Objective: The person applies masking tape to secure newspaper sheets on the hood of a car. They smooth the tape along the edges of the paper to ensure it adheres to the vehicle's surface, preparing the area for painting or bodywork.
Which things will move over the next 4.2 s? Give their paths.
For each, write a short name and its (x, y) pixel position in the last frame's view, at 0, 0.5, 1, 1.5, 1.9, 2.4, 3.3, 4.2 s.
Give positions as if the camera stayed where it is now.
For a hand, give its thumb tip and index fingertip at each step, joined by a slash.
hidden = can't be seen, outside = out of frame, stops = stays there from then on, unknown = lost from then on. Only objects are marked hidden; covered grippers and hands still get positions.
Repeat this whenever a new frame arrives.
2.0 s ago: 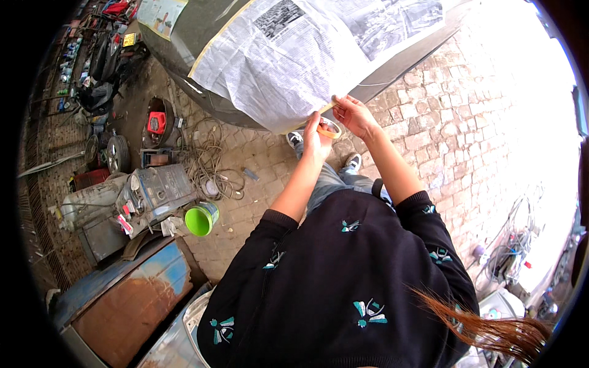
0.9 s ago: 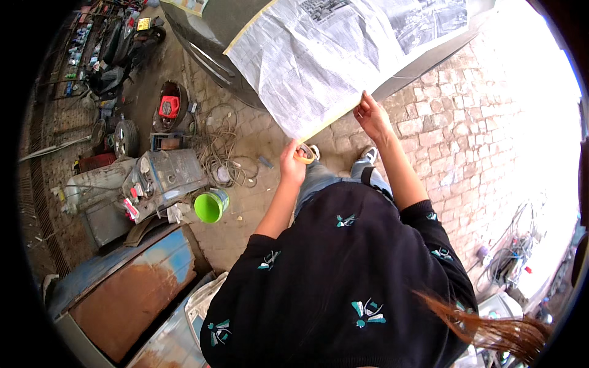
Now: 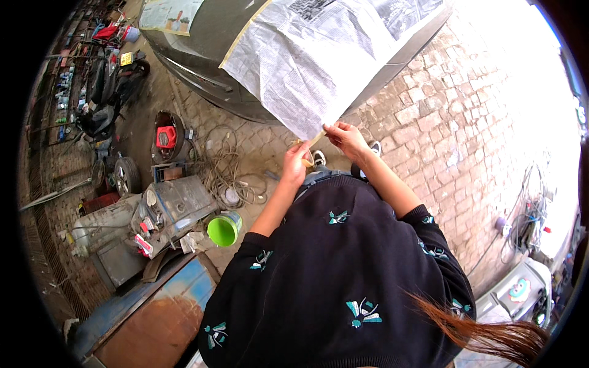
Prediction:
roll of yellow masking tape: (306, 159) (304, 150) (316, 153) (335, 150) (358, 113) (353, 124) (350, 125) (347, 123)
left hand: (306, 144)/(309, 143) (307, 160)/(294, 138) (315, 148)/(315, 142) (329, 135)/(329, 130) (338, 101)/(346, 102) (340, 110)/(343, 111) stops
right hand: (326, 126)/(327, 130) (318, 150)/(317, 138) (321, 151)/(327, 147) (342, 132)/(345, 128) (381, 117)/(381, 120) (357, 100)/(357, 100) (352, 97)/(353, 98) (351, 98)/(355, 98)

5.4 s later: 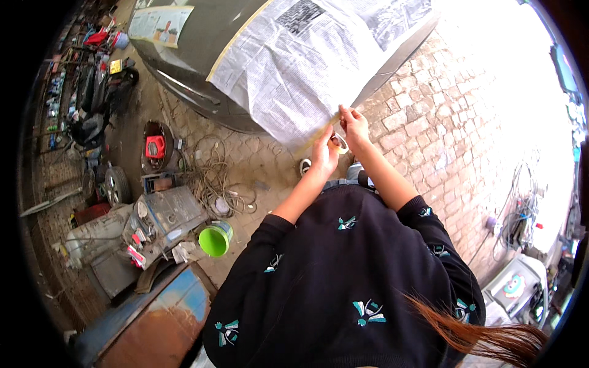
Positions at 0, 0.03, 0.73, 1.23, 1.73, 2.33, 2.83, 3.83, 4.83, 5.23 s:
roll of yellow masking tape: (339, 144) (339, 144) (307, 169) (299, 163) (303, 167) (319, 158) (313, 160) (293, 148) (320, 138) (319, 147)
left hand: (329, 127)/(331, 129) (329, 128)/(330, 129) (300, 153)/(295, 147) (305, 172)/(291, 149) (300, 163)/(299, 159) (312, 150)/(314, 150) (307, 138)/(305, 138) (309, 145)/(312, 143) (307, 129)/(305, 130) (303, 137)/(304, 136)
right hand: (340, 106)/(342, 112) (343, 105)/(343, 111) (341, 108)/(339, 113) (309, 162)/(307, 154) (315, 157)/(318, 156) (324, 154)/(326, 152) (328, 145)/(332, 142) (315, 142)/(319, 140) (321, 137)/(325, 135) (310, 134)/(314, 133)

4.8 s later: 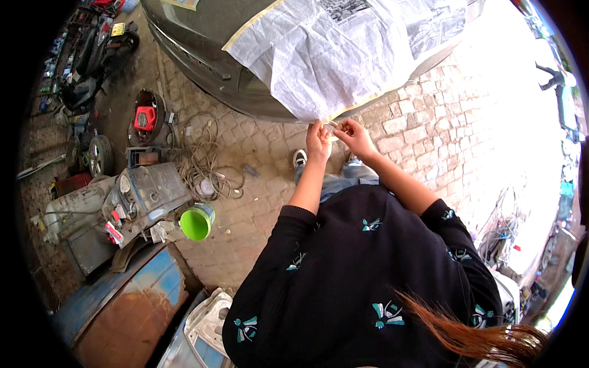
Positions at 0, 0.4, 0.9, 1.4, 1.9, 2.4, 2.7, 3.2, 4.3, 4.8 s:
roll of yellow masking tape: (329, 132) (328, 142) (325, 145) (327, 146) (326, 150) (329, 162) (333, 160) (331, 161) (330, 142) (330, 145)
left hand: (317, 121)/(315, 122) (313, 129)/(313, 128) (312, 132)/(314, 132) (314, 132)/(315, 133) (313, 135)/(315, 135) (320, 147)/(325, 143) (319, 145)/(325, 141) (324, 146)/(331, 139) (325, 128)/(326, 126) (327, 130)/(329, 130)
right hand: (335, 132)/(338, 131) (322, 127)/(325, 127) (319, 129)/(323, 127) (323, 125)/(331, 110) (342, 133)/(344, 132) (332, 139)/(332, 136) (331, 138)/(330, 138) (334, 137)/(334, 142) (331, 124)/(331, 125) (329, 124)/(335, 127)

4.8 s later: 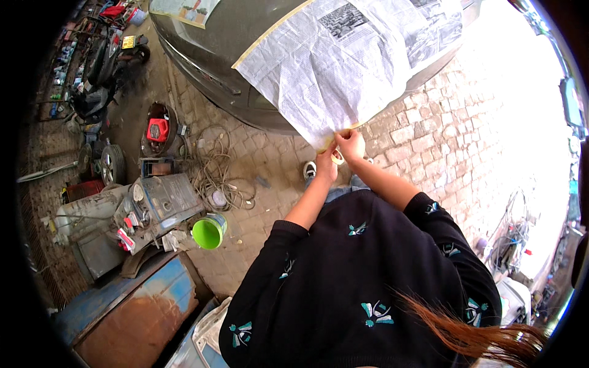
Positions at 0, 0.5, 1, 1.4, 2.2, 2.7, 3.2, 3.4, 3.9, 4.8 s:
roll of yellow masking tape: (337, 156) (334, 159) (331, 164) (323, 177) (409, 126) (386, 99) (348, 81) (348, 66) (322, 22) (331, 30)
large tape-edged newspaper sheet: (348, 63) (348, 57) (347, 49) (343, 49) (361, 40) stops
left hand: (333, 142)/(335, 142) (328, 146)/(328, 143) (325, 152)/(328, 146) (320, 164)/(320, 163) (414, 146)/(400, 109) (397, 119)/(397, 94) (361, 95)/(361, 89) (348, 78)/(348, 74) (336, 34)/(332, 22) (351, 39)/(350, 27)
right hand: (336, 136)/(342, 139) (329, 135)/(331, 140) (326, 138)/(326, 144) (320, 143)/(319, 146) (422, 137)/(422, 121) (409, 117)/(413, 111) (372, 91)/(377, 82) (361, 75)/(365, 65) (381, 22)/(383, 16) (361, 10)/outside

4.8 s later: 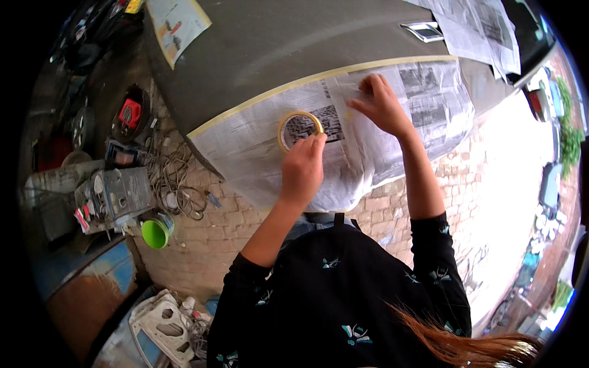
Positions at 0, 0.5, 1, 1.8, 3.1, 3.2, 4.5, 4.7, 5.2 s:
roll of yellow masking tape: (301, 132) (310, 140) (302, 184) (408, 205) (497, 152) (500, 146) (487, 152) (483, 152) (481, 153)
left hand: (319, 150)/(324, 137) (333, 161)/(334, 150) (306, 200)/(311, 189) (402, 220)/(419, 195) (502, 164)/(501, 137) (506, 156)/(503, 129) (489, 154)/(485, 134) (486, 153)/(482, 134) (484, 152)/(479, 133)
right hand: (352, 106)/(366, 88) (356, 111)/(367, 89) (321, 186)/(324, 171) (421, 194)/(422, 191) (450, 54)/(447, 51) (444, 52)/(442, 49) (464, 67)/(461, 62) (468, 77)/(461, 74) (469, 83)/(463, 80)

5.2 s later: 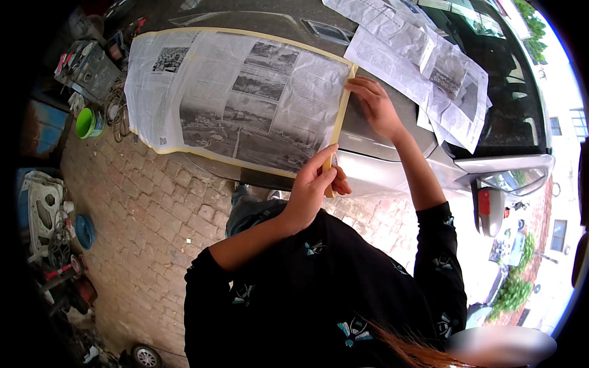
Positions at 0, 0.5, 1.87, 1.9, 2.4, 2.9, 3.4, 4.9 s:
large tape-edged newspaper sheet: (230, 95) (230, 95) (230, 95) (230, 95) (230, 95) (230, 95) (230, 95) (244, 113)
left hand: (333, 171)/(339, 148) (333, 171)/(337, 149) (332, 173)/(336, 151) (332, 173)/(336, 151) (334, 177)/(337, 154) (342, 181)/(341, 155) (339, 180)/(338, 154) (330, 178)/(332, 155)
right hand: (364, 98)/(351, 87) (360, 103)/(347, 91) (360, 105)/(352, 91) (358, 108)/(348, 95) (355, 123)/(339, 109) (366, 114)/(359, 103) (363, 109)/(344, 104) (367, 96)/(345, 101)

